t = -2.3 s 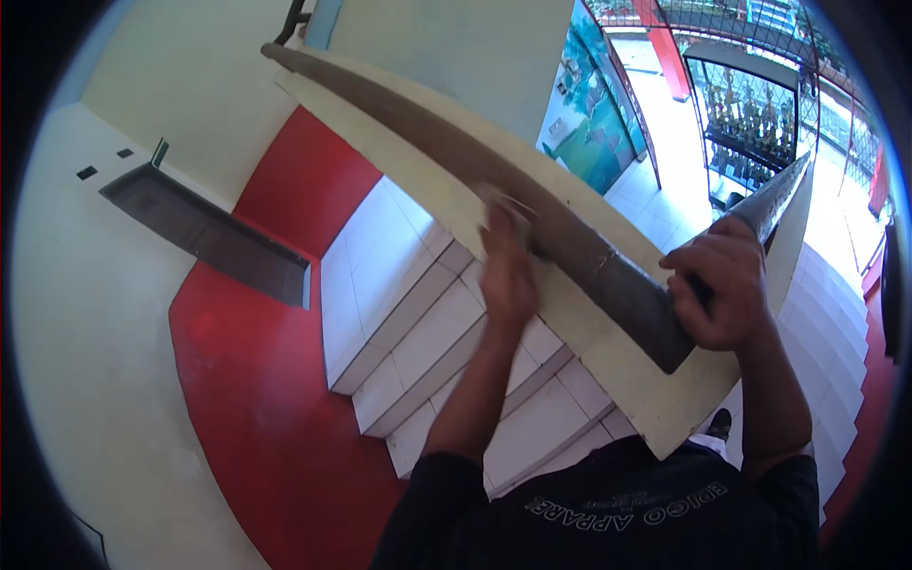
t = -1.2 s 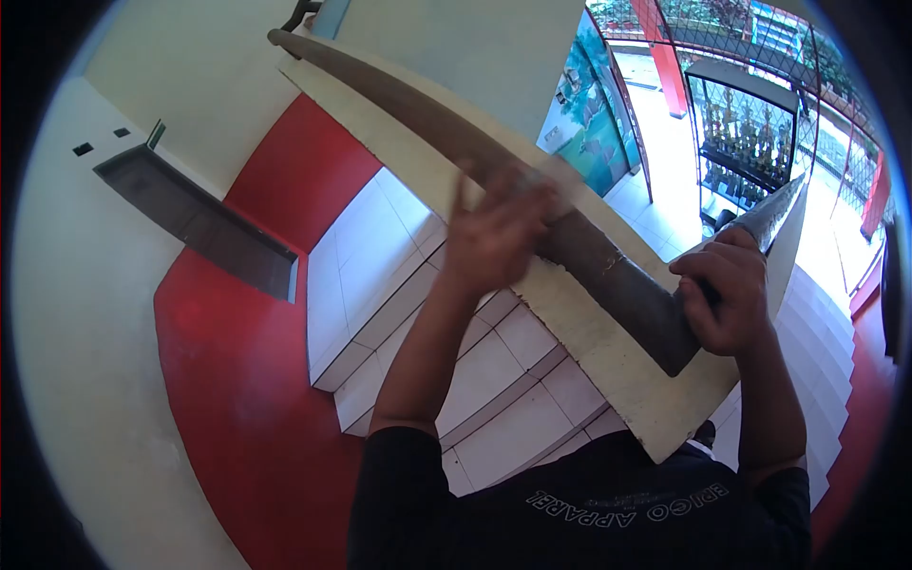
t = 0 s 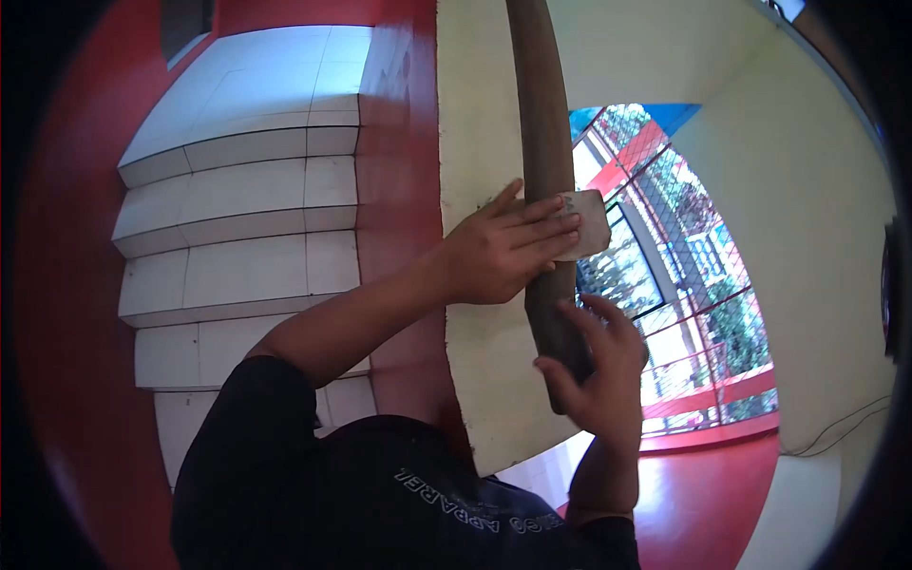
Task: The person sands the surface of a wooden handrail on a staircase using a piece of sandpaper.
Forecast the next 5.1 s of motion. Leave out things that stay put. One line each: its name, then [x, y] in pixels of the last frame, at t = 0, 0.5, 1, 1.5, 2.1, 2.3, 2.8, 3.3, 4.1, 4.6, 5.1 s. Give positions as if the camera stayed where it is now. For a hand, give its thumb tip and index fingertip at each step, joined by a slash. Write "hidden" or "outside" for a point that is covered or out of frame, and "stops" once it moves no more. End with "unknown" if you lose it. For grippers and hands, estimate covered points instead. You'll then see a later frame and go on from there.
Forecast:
piece of sandpaper: [580, 224] [539, 181] [516, 133] [509, 59] [506, 83] [510, 89] [510, 73] [518, 73] [515, 139] [511, 115] [512, 139]
left hand: [542, 261]/[573, 234] [538, 222]/[543, 181] [512, 132]/[527, 139] [503, 49]/[522, 55] [498, 82]/[517, 84] [517, 109]/[518, 113] [522, 93]/[514, 88] [533, 114]/[525, 92] [501, 129]/[523, 128] [495, 110]/[516, 111] [502, 148]/[525, 149]
right hand: [545, 362]/[568, 308] [546, 359]/[568, 317] [548, 353]/[570, 313] [561, 359]/[583, 327] [560, 353]/[580, 325] [566, 356]/[584, 329] [566, 353]/[583, 328] [571, 353]/[584, 331] [575, 353]/[589, 330] [579, 353]/[587, 332] [552, 367]/[568, 349]

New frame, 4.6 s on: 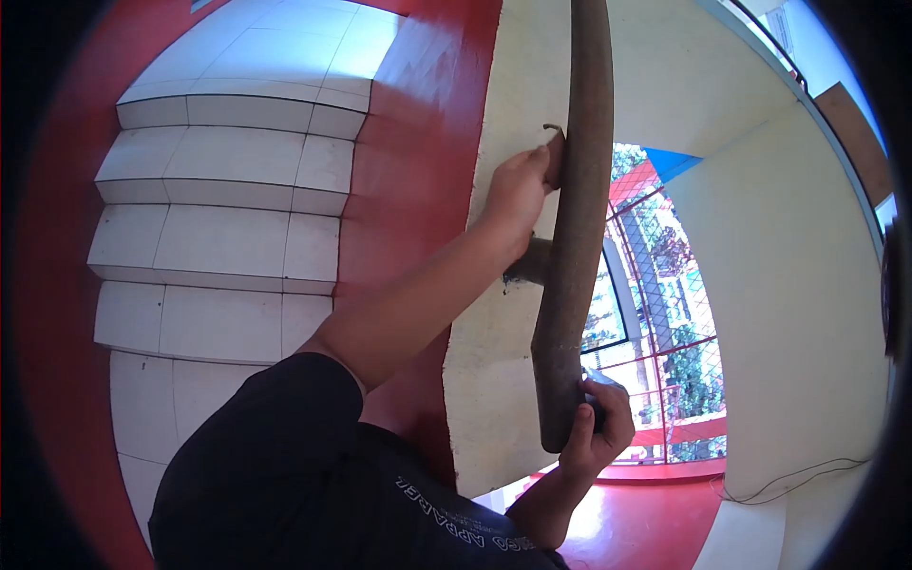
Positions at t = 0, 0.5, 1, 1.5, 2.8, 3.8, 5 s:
piece of sandpaper: [554, 154] [553, 180] [560, 122] [562, 117] [590, 157] [608, 221] [379, 142]
left hand: [543, 147]/[559, 150] [544, 189]/[561, 192] [559, 140]/[570, 144] [565, 123]/[573, 132] [570, 190]/[590, 172] [577, 218]/[600, 223] [349, 182]/[358, 152]
right hand: [581, 402]/[588, 382] [554, 412]/[571, 397] [562, 390]/[580, 384] [560, 392]/[580, 386] [552, 399]/[562, 395] [556, 403]/[565, 397] [544, 406]/[561, 401]

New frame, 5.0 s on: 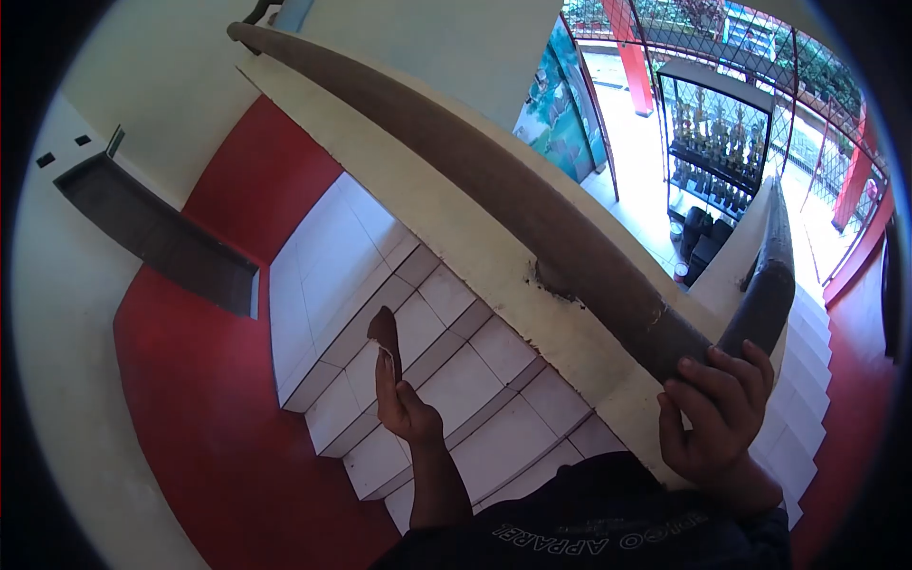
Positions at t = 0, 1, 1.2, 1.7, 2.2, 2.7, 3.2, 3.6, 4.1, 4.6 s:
piece of sandpaper: [385, 338] [479, 353] [467, 359] [500, 331] [564, 190] [582, 188] [607, 223] [531, 235] [490, 238] [537, 267]
left hand: [396, 380]/[385, 354] [485, 420]/[463, 382] [473, 424]/[452, 386] [501, 399]/[496, 362] [556, 250]/[575, 233] [557, 236]/[586, 223] [582, 274]/[607, 251] [569, 297]/[560, 256] [539, 290]/[522, 252] [541, 282]/[537, 256]
right hand: [671, 401]/[677, 392] [761, 420]/[765, 409] [780, 425]/[787, 408] [748, 475]/[761, 464] [664, 410]/[682, 374] [679, 399]/[684, 383] stops

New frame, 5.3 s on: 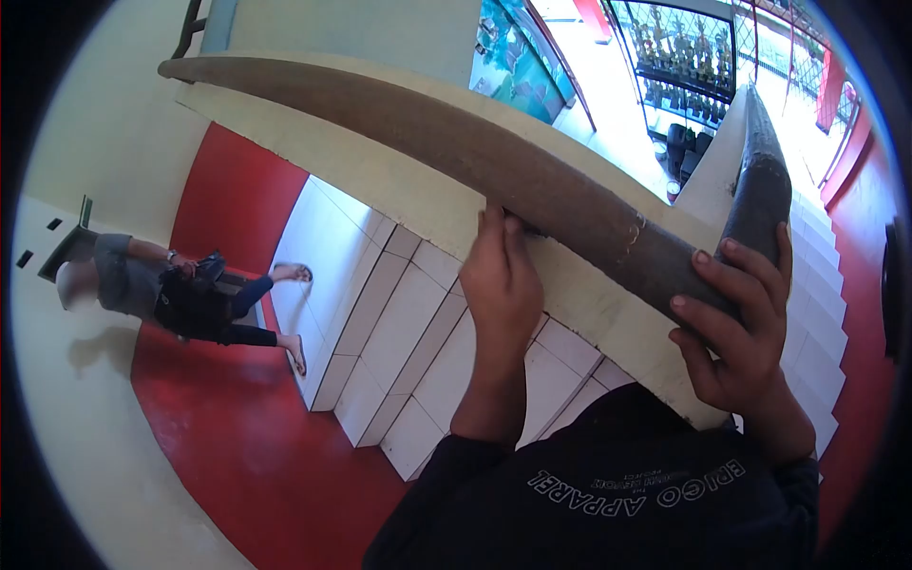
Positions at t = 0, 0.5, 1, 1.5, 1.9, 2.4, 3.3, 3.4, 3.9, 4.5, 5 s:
piece of sandpaper: [497, 208] [497, 143] [420, 40] [314, 100] [353, 268] [474, 192] [501, 247] [471, 305] [414, 378] [553, 389] [544, 252]
left hand: [511, 229]/[500, 199] [517, 226]/[516, 173] [408, 81]/[416, 51] [304, 182]/[289, 131] [354, 325]/[340, 294] [512, 231]/[493, 194] [535, 304]/[525, 258] [477, 350]/[465, 312] [411, 398]/[417, 384] [485, 415]/[477, 392] [488, 449]/[490, 442]
right hand: [679, 334]/[683, 313] [677, 337]/[683, 322] [683, 339]/[685, 326] [678, 346]/[686, 335] [682, 343]/[690, 297] [690, 328]/[696, 285] [687, 322]/[690, 292] [689, 328]/[692, 298] [685, 327]/[701, 293] [549, 393]/[543, 383] [573, 288]/[562, 258]

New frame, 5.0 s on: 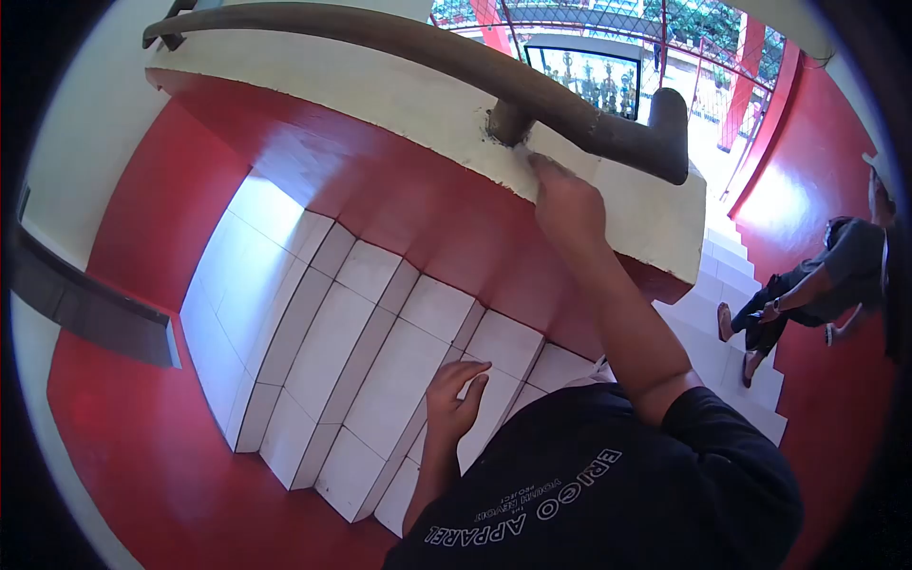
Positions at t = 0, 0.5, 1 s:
left hand: [484, 377]/[485, 367] [477, 396]/[476, 388] [489, 383]/[491, 377]
right hand: [549, 179]/[538, 159] [510, 152]/[532, 127] [482, 147]/[533, 124]

